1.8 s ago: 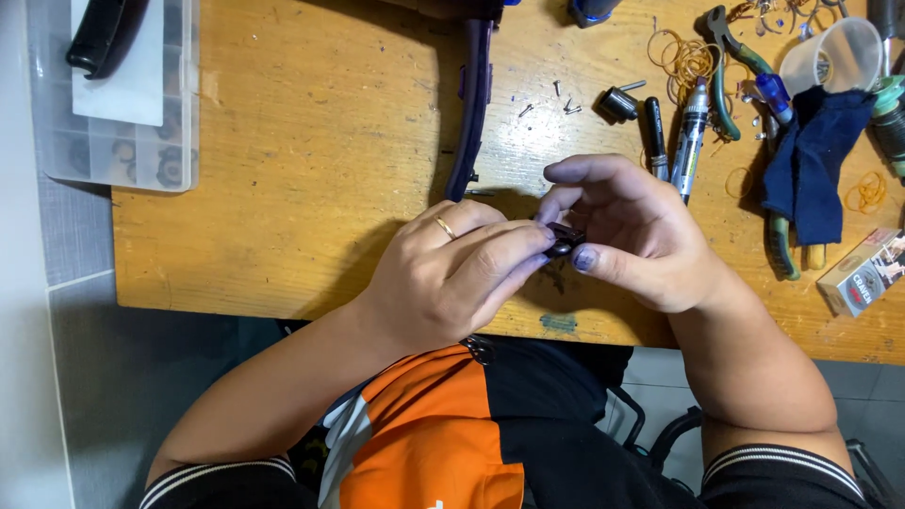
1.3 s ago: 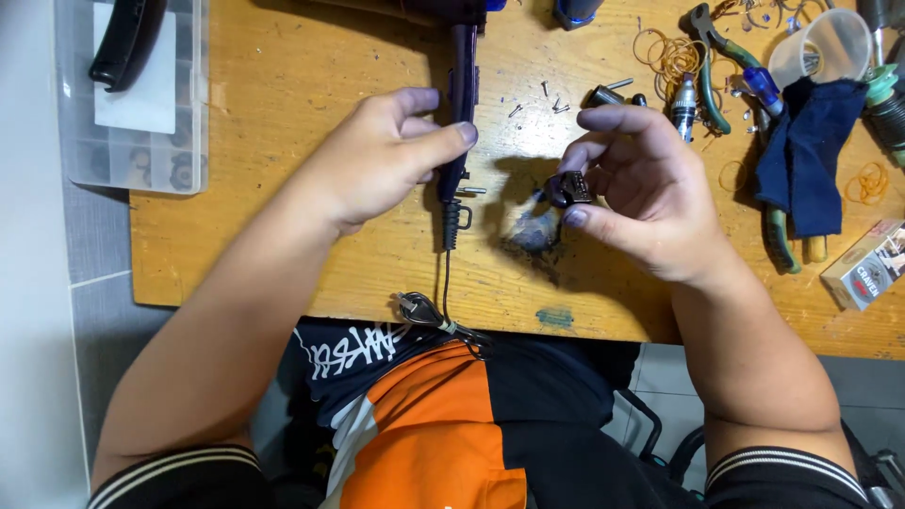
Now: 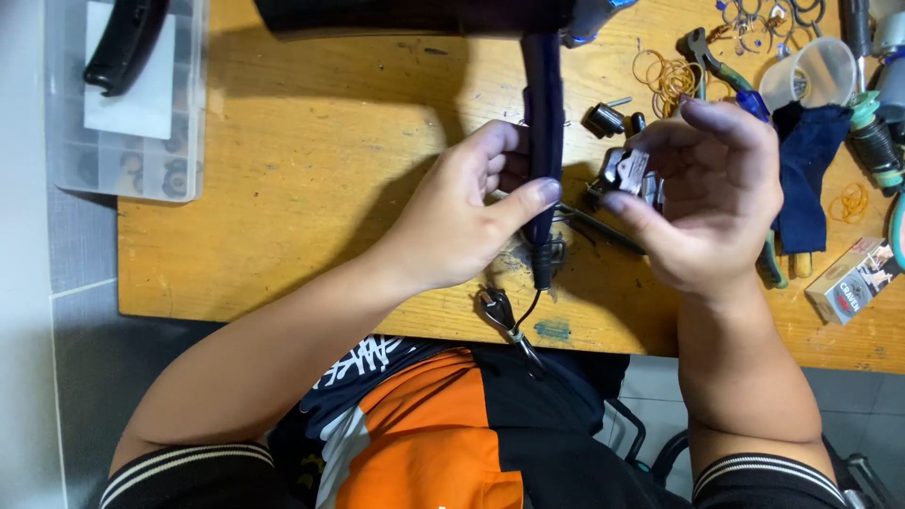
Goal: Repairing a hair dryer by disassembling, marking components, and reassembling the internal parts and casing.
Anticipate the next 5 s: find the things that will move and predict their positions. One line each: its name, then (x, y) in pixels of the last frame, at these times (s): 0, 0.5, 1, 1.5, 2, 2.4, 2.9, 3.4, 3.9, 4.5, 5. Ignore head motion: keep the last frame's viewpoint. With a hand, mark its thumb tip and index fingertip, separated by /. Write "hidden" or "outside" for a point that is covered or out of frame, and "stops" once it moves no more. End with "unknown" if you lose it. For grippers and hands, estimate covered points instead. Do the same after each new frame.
purple hair dryer body with cord: (542, 64) (599, 81) (612, 103) (615, 110) (612, 112) (614, 96) (612, 104) (612, 106) (613, 108) (610, 110) (580, 99)
small black switch piece: (625, 173) (614, 200) (596, 208) (595, 211) (595, 218) (599, 218) (598, 221) (598, 224) (597, 224) (598, 222) (582, 214)
left hand: (556, 189)/(551, 165) (557, 217)/(585, 181) (552, 233)/(577, 199) (553, 242)/(578, 210) (553, 244)/(573, 217) (555, 243)/(582, 208) (555, 246)/(580, 213) (556, 248)/(581, 217) (556, 252)/(582, 218) (554, 249)/(577, 218) (551, 244)/(581, 182)
right hand: (614, 202)/(695, 114) (592, 232)/(712, 173) (575, 226)/(631, 184) (574, 237)/(643, 190) (578, 241)/(644, 193) (583, 246)/(623, 192) (585, 247)/(620, 194) (587, 244)/(624, 190) (588, 250)/(627, 206) (586, 244)/(630, 200) (596, 242)/(596, 209)

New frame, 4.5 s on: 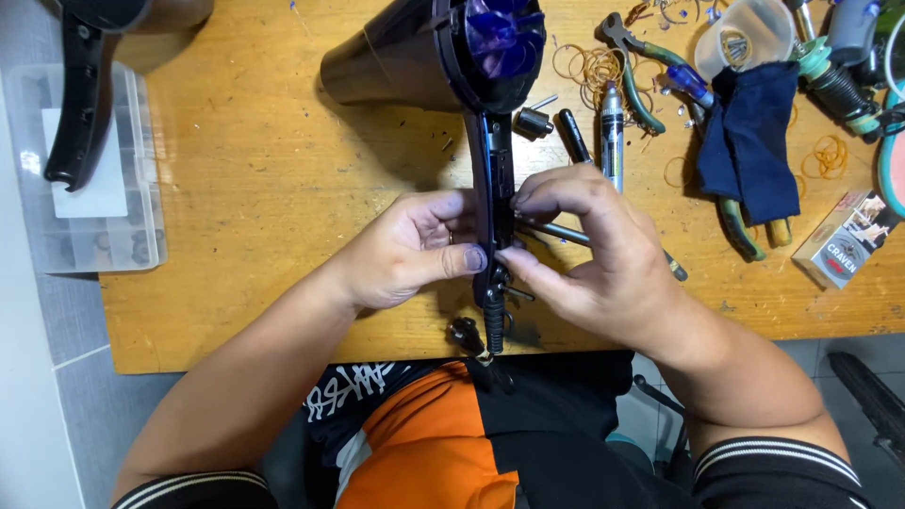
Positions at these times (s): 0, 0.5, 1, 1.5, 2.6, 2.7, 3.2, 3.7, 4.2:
purple hair dryer body with cord: (485, 122) (451, 118) (446, 97) (445, 92) (459, 109) (459, 109) (454, 100) (426, 95) (400, 102)
small black switch piece: (505, 229) (485, 225) hidden hidden hidden hidden hidden hidden hidden
left hand: (480, 259)/(507, 224) (472, 256)/(500, 189) (472, 234)/(492, 170) (474, 232)/(492, 172) (471, 242)/(495, 200) (471, 241)/(494, 201) (461, 233)/(484, 176) (445, 212)/(464, 145) (421, 179)/(430, 138)
right hand: (500, 251)/(528, 204) (505, 249)/(495, 218) (531, 220)/(489, 193) (522, 220)/(504, 150) (527, 214)/(500, 153) (524, 217)/(498, 153) (524, 218)/(521, 181) (535, 198)/(546, 195) (531, 197)/(535, 185)

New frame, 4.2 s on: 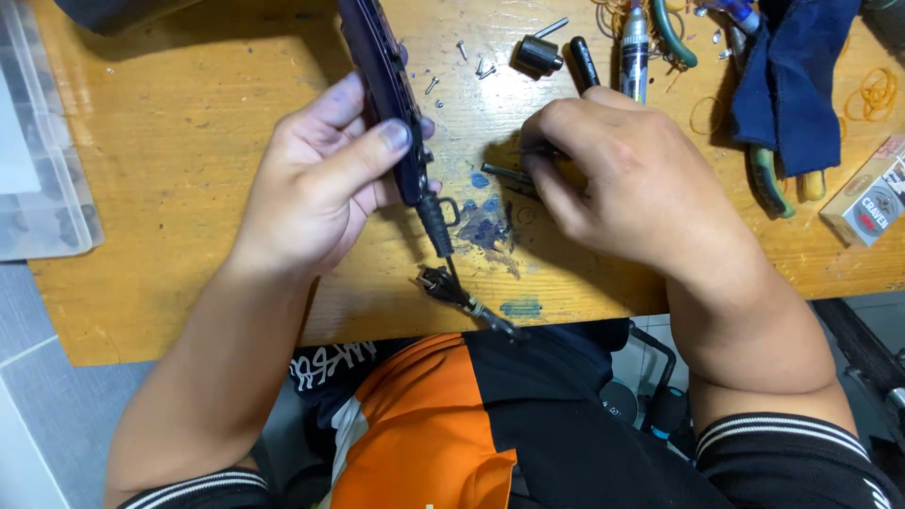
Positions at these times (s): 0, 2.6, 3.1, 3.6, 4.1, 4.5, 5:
purple hair dryer body with cord: (371, 35) (314, 20) stops
slim grey precision screwdriver: (520, 180) (520, 180) (522, 190) (523, 201) (535, 156) (536, 153) (531, 184)
small screwdriver bit: hidden (534, 114) (515, 165) (447, 126) (449, 122) (453, 123) (494, 150)
right hand: (537, 157)/(543, 142) (549, 140)/(550, 107) (538, 184)/(577, 143) (549, 208)/(565, 200) (562, 170)/(539, 123) (559, 164)/(534, 119) (558, 240)/(553, 221)

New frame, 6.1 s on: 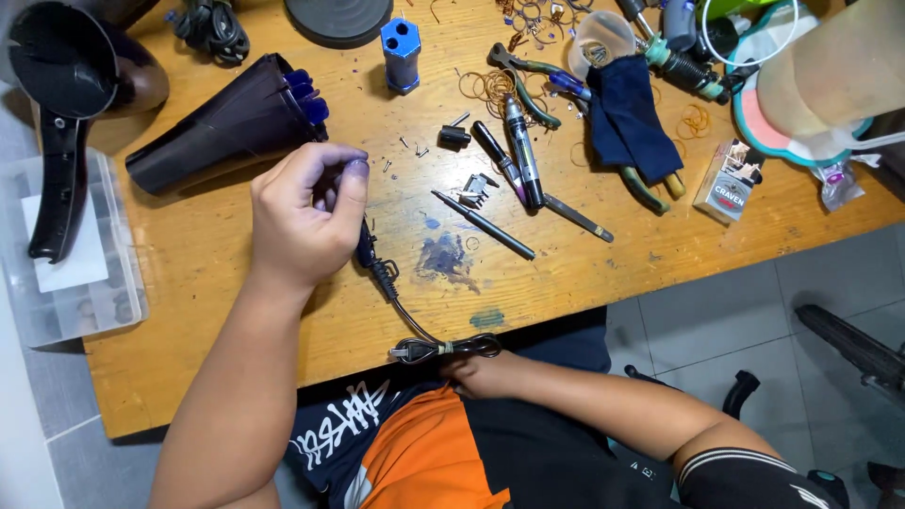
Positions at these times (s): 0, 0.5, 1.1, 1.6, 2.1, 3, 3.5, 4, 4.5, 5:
silver and black marker: (523, 154) (523, 154) (523, 154) (523, 154) (518, 142) (406, 171) (414, 184) (427, 225) (452, 147) (528, 127)
black marker cap: (454, 137) (454, 137) (460, 135) (528, 112) (502, 119) (446, 133) (495, 124) (461, 209) (508, 159) hidden
left hand: (356, 163)/(363, 166) (373, 172)/(380, 173) (386, 189)/(384, 184) (395, 194)/(395, 189) (400, 198)/(397, 186) (411, 189)/(439, 167) (393, 194)/(413, 180) (431, 221)/(436, 201) (425, 222)/(395, 153) (411, 207)/(405, 176)
right hand: (446, 387)/(450, 373) (524, 390)/(521, 394) (461, 150)/(458, 117) (536, 111)/(520, 93) (521, 159)/(522, 117) (422, 202)/(425, 146) (515, 132)/(489, 104) (461, 181)/(456, 195) (509, 159)/(493, 135) (526, 152)/(528, 144)

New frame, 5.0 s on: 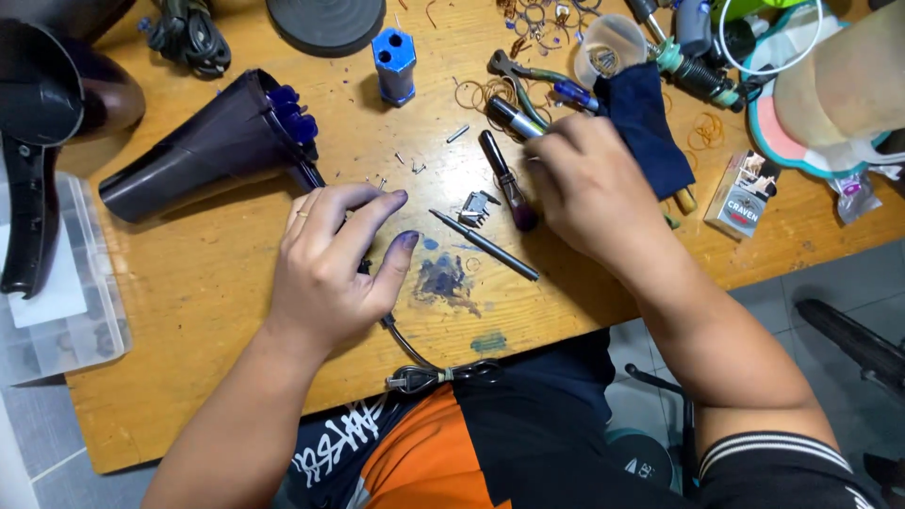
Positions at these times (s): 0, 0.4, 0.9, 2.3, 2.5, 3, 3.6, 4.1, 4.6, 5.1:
silver and black marker: (534, 134) hidden hidden (498, 126) stops
magnet block with metal bits: (477, 208) (477, 208) (477, 208) (485, 191) (468, 201) (437, 221) (465, 175) (467, 172) stops
small silver screws: (416, 167) (416, 167) (416, 167) (416, 167) (416, 167) (416, 167) (416, 167) (416, 167) (412, 165) (421, 195)
left hand: (409, 231)/(402, 197) (404, 223)/(398, 198) (397, 213)/(390, 194) (402, 218)/(391, 188) (435, 250)/(410, 178) (412, 231)/(428, 206) (313, 187)/(311, 202) (327, 175)/(319, 205) (350, 189)/(337, 210) (401, 195)/(367, 152)
right hand: (533, 162)/(535, 155) (459, 130)/(453, 118) (467, 133)/(459, 110) (485, 206)/(461, 156) (477, 219)/(475, 196) (445, 229)/(461, 187) (468, 192)/(471, 160) (463, 180)/(462, 151) (416, 178)/(425, 160) (424, 195)/(431, 192)

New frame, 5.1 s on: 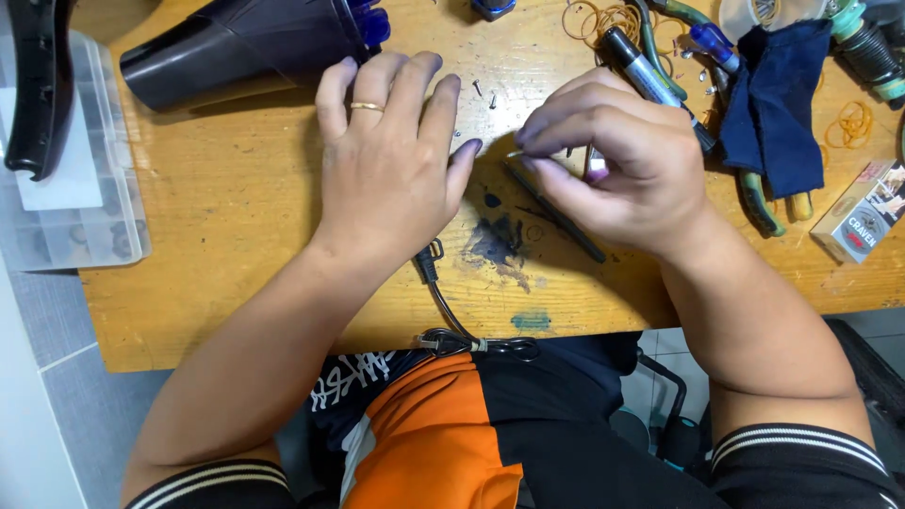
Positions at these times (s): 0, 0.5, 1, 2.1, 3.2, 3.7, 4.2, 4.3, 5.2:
small silver screws: (516, 153) (536, 193) (553, 126) (592, 112) (571, 108) hidden hidden hidden hidden
dark hair dryer rear casing: (42, 42) (42, 42) (42, 42) (42, 42) (42, 42) (42, 42) outside outside (735, 83)
left hand: (476, 141)/(450, 80) (463, 139)/(444, 120) (473, 103)/(477, 111) (491, 161)/(488, 128) (486, 171)/(480, 146) (350, 114)/(351, 70) (81, 78)/(7, 2) (31, 92)/outside outside
right hand: (520, 153)/(529, 151) (525, 198)/(572, 170) (559, 146)/(585, 129) (596, 117)/(590, 100) (583, 120)/(582, 113) (580, 105)/(583, 78) (634, 170)/(634, 126) (625, 200)/(623, 158) (626, 138)/(574, 120)

